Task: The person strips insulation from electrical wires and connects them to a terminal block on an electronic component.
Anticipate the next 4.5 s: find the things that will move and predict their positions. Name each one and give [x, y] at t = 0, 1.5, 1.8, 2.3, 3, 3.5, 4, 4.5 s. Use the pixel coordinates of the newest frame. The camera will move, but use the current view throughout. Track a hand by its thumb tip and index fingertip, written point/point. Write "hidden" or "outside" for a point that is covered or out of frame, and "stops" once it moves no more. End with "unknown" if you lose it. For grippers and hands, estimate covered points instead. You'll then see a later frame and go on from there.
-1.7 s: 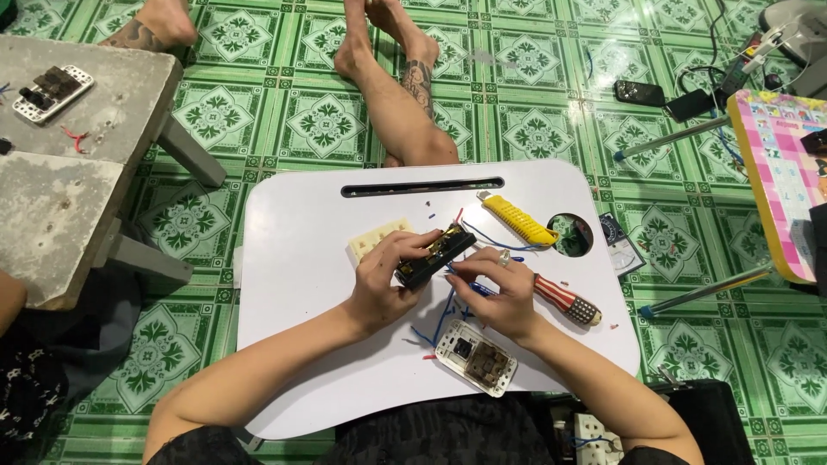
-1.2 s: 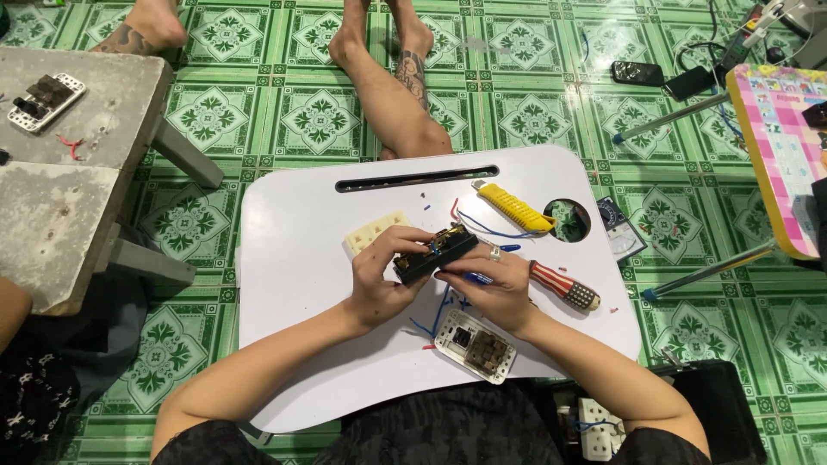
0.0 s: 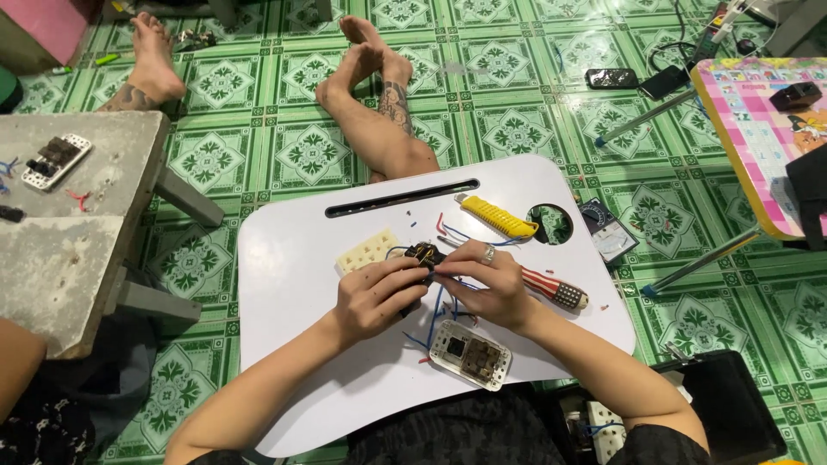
left hand: [423, 305]/[428, 288] [429, 279]/[429, 275] [427, 276]/[427, 275] [428, 277]/[426, 276] [430, 277]/[430, 276] [428, 279]/[427, 277] [428, 277]/[426, 276] [432, 282]/[433, 286]
right hand: [438, 274]/[435, 269] [437, 269]/[435, 275] [433, 274]/[432, 268] [433, 273]/[431, 271] [437, 278]/[434, 277] [434, 279]/[433, 277] [436, 276]/[433, 271] [445, 286]/[438, 289]

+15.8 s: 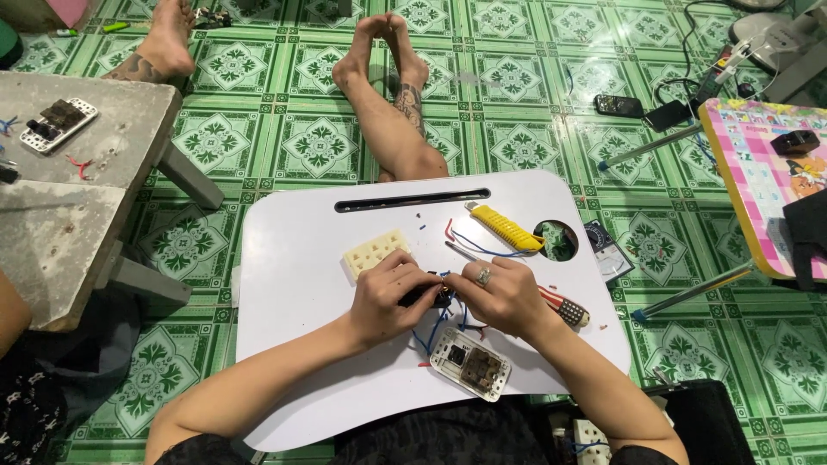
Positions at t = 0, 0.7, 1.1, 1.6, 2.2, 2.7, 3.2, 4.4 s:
black socket terminal block with blue wire: [428, 294] [427, 292] [419, 287] [417, 278] [403, 262] [401, 263] [399, 260] [406, 263]
left hand: [439, 282]/[439, 282] [441, 281]/[439, 280] [440, 285]/[434, 289] [437, 287]/[433, 293] [430, 272]/[426, 284] [429, 272]/[427, 282] [426, 266]/[423, 281] [432, 273]/[428, 284]

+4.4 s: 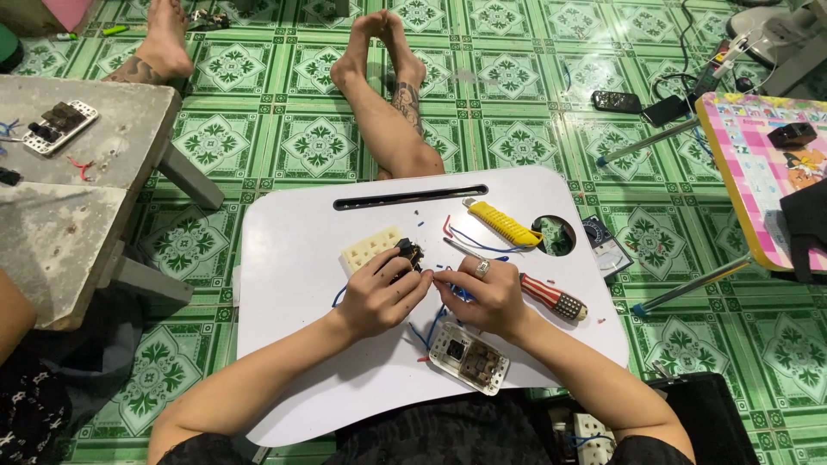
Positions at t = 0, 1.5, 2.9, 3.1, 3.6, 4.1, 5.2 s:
left hand: [429, 268]/[425, 279] [436, 279]/[425, 265] [442, 285]/[423, 288] [433, 275]/[423, 279] [425, 274]/[426, 275] [425, 274]/[424, 277] [432, 279]/[429, 276]
right hand: [438, 278]/[437, 277] [454, 268]/[455, 269] [431, 277]/[432, 274] [435, 276]/[433, 274] [436, 280]/[436, 261] [438, 278]/[436, 272] [437, 277]/[438, 277]

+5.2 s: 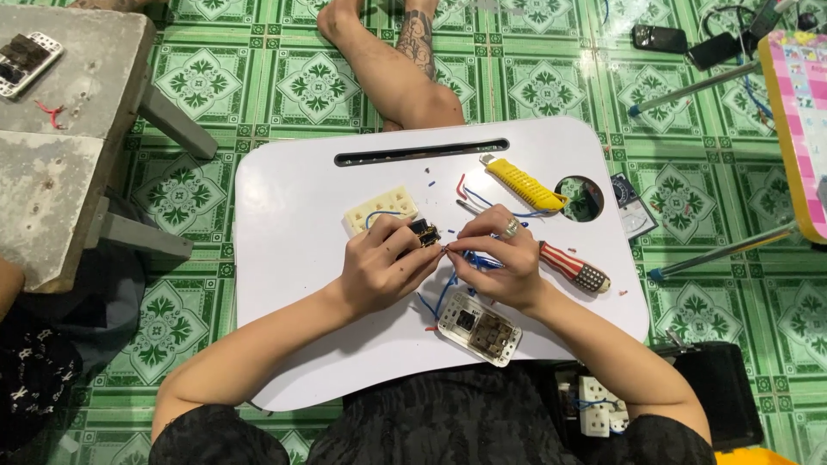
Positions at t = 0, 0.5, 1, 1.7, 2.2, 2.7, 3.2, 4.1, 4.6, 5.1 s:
left hand: [443, 252]/[440, 248] [442, 249]/[440, 248] [440, 248]/[437, 249] [440, 249]/[437, 251] [436, 241]/[432, 247] [435, 237]/[433, 253] [447, 256]/[439, 268] [453, 254]/[438, 269] [437, 241]/[438, 253] [440, 242]/[439, 254]
right hand: [449, 249]/[449, 249] [451, 246]/[449, 248] [450, 248]/[450, 250] [453, 251]/[453, 250] [461, 244]/[458, 233] [453, 254]/[452, 254] [452, 259]/[462, 263] [453, 252]/[459, 263] [456, 248]/[455, 251] [449, 250]/[451, 253]

